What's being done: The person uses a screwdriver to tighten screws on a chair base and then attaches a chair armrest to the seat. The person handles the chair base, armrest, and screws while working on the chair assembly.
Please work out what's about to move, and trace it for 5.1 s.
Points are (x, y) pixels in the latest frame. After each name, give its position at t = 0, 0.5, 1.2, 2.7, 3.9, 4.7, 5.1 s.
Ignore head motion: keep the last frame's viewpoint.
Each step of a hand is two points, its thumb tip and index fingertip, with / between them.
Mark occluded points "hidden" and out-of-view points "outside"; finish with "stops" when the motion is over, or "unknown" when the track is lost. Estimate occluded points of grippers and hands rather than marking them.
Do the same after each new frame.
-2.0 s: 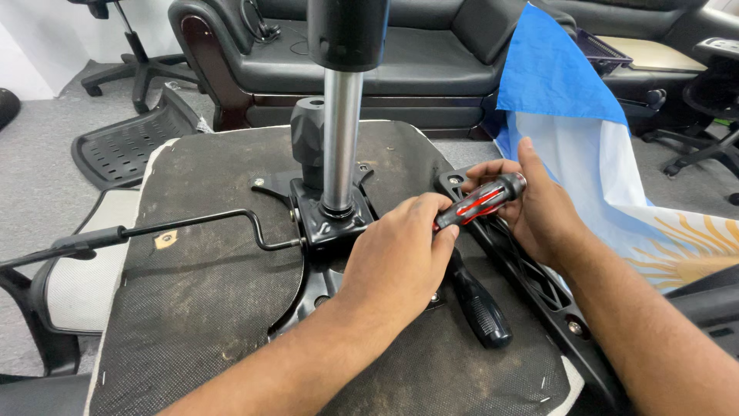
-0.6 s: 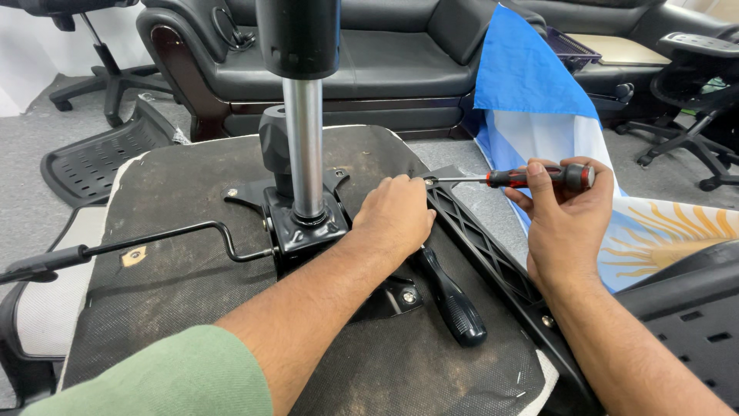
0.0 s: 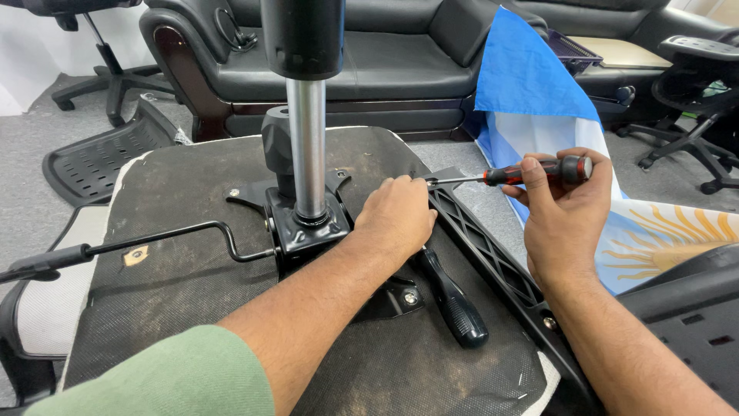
red and black screwdriver: (512, 174) (491, 145) (476, 140) (453, 109) (455, 110) (456, 103) (459, 102)
left hand: (434, 216)/(419, 204) (436, 190)/(429, 172) (442, 181)/(435, 182) (436, 175)/(433, 172) (436, 166)/(436, 158) (443, 163)/(436, 153) (447, 167)/(441, 155)
right hand: (531, 161)/(562, 155) (491, 127)/(535, 99) (493, 120)/(502, 98) (457, 89)/(474, 46) (451, 101)/(468, 39) (478, 89)/(479, 36) (462, 89)/(473, 36)

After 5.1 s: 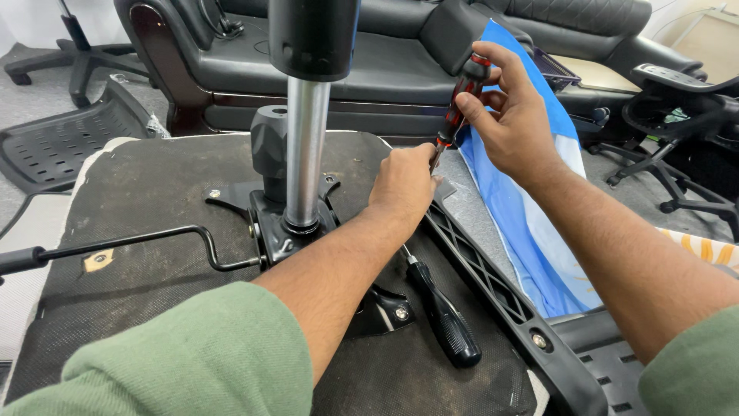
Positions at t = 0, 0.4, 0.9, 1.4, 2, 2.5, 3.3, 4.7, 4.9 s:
left hand: (439, 179)/(433, 166) (431, 174)/(431, 169) (430, 176)/(429, 167) (429, 176)/(428, 170) (436, 174)/(432, 170) (434, 178)/(430, 173) (442, 209)/(420, 173) (440, 211)/(421, 185) (440, 210)/(420, 185)
right hand: (460, 103)/(475, 50) (461, 107)/(473, 53) (461, 97)/(464, 46) (460, 95)/(461, 47) (455, 98)/(465, 49) (458, 103)/(472, 51) (461, 110)/(477, 51) (444, 99)/(470, 43) (454, 97)/(448, 56)

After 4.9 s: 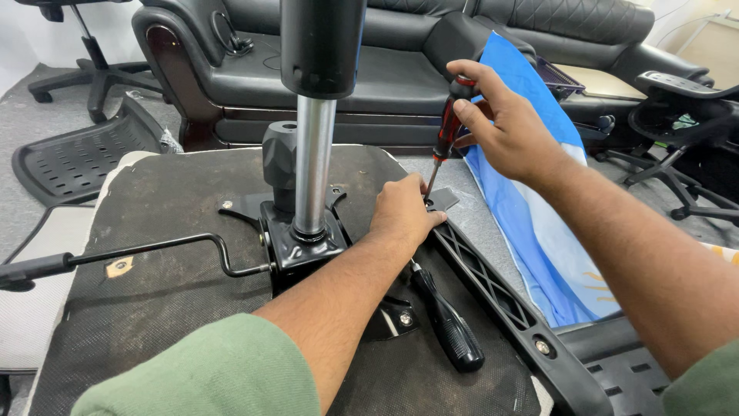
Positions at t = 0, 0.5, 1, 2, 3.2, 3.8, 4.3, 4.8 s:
red and black screwdriver: (447, 134) (451, 145) (459, 148) (452, 153) (455, 152) (459, 148) (448, 148) (446, 145)
left hand: (444, 218)/(425, 194) (442, 220)/(420, 197) (438, 220)/(409, 191) stops
right hand: (457, 109)/(450, 71) (463, 129)/(454, 92) (469, 158)/(454, 146) (447, 137)/(470, 140) (458, 156)/(462, 144) (479, 156)/(467, 136) (462, 153)/(445, 144) (452, 147)/(447, 136)

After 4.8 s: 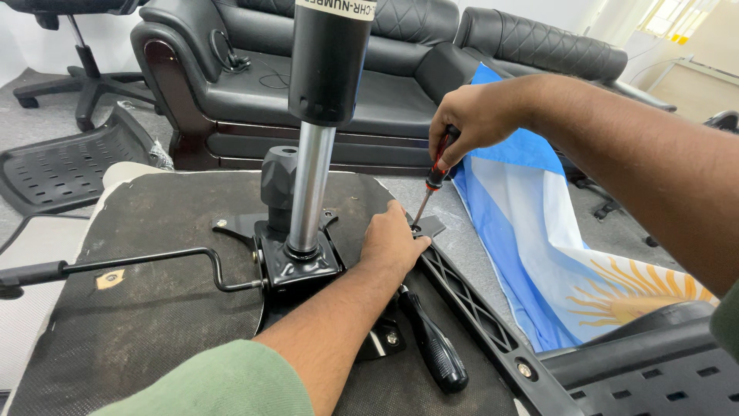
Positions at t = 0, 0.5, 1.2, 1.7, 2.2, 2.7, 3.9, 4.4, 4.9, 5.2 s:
red and black screwdriver: (438, 171) (453, 177) (441, 171) (439, 171) (439, 173) (447, 175) (441, 172) (437, 171) (452, 175) (449, 169)
right hand: (444, 173)/(439, 162) (452, 167)/(467, 155) (452, 164)/(446, 151) (446, 170)/(436, 147) (447, 177)/(445, 160) (439, 156)/(475, 154) (449, 172)/(445, 159) (442, 165)/(448, 157) (448, 168)/(468, 152) (467, 177)/(450, 161)

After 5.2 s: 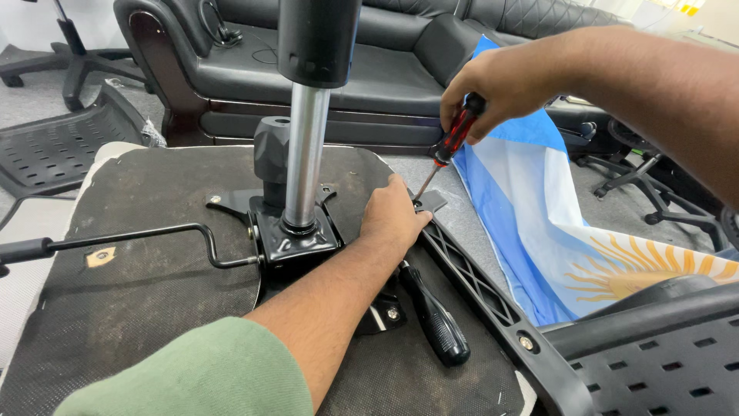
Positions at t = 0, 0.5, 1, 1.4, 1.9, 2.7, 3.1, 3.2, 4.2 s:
red and black screwdriver: (450, 142) (445, 147) (449, 141) (444, 143) (443, 142) (443, 138) (441, 138) (441, 139) (484, 153)
left hand: (429, 216)/(402, 191) (428, 215)/(400, 193) (429, 216)/(402, 192) (428, 215)/(401, 192) (429, 215)/(399, 192) (430, 214)/(400, 192) (429, 215)/(400, 194) (429, 215)/(400, 193) (430, 211)/(411, 214)
right hand: (469, 151)/(451, 134) (448, 134)/(462, 134) (463, 140)/(460, 125) (462, 148)/(441, 133) (452, 142)/(457, 125) (459, 134)/(452, 113) (453, 131)/(451, 115) (452, 130)/(450, 115) (509, 122)/(517, 126)

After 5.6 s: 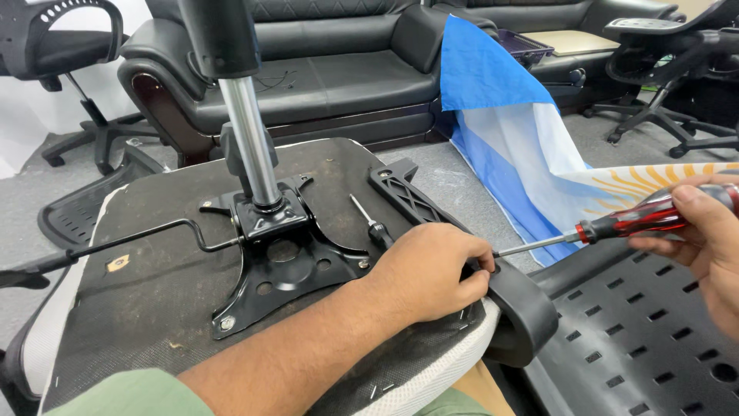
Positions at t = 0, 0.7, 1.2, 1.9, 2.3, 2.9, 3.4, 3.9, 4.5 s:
red and black screwdriver: (618, 224) (619, 228) (610, 231) (592, 230) (544, 228) (545, 210) (515, 197) (528, 186) (535, 178)
left hand: (483, 277)/(484, 272) (476, 300)/(474, 282) (474, 299)/(474, 282) (475, 287)/(472, 265) (474, 287)/(477, 263) (505, 273)/(491, 266) (496, 274)/(486, 265) (473, 283)/(477, 264) (474, 283)/(477, 271)
right hand: (684, 186)/(665, 189) (681, 190)/(685, 164) (662, 203)/(672, 163) (621, 221)/(626, 157) (524, 249)/(518, 167) (538, 216)/(566, 121) (515, 195)/(529, 119) (521, 175)/(560, 92) (529, 170)/(573, 87)

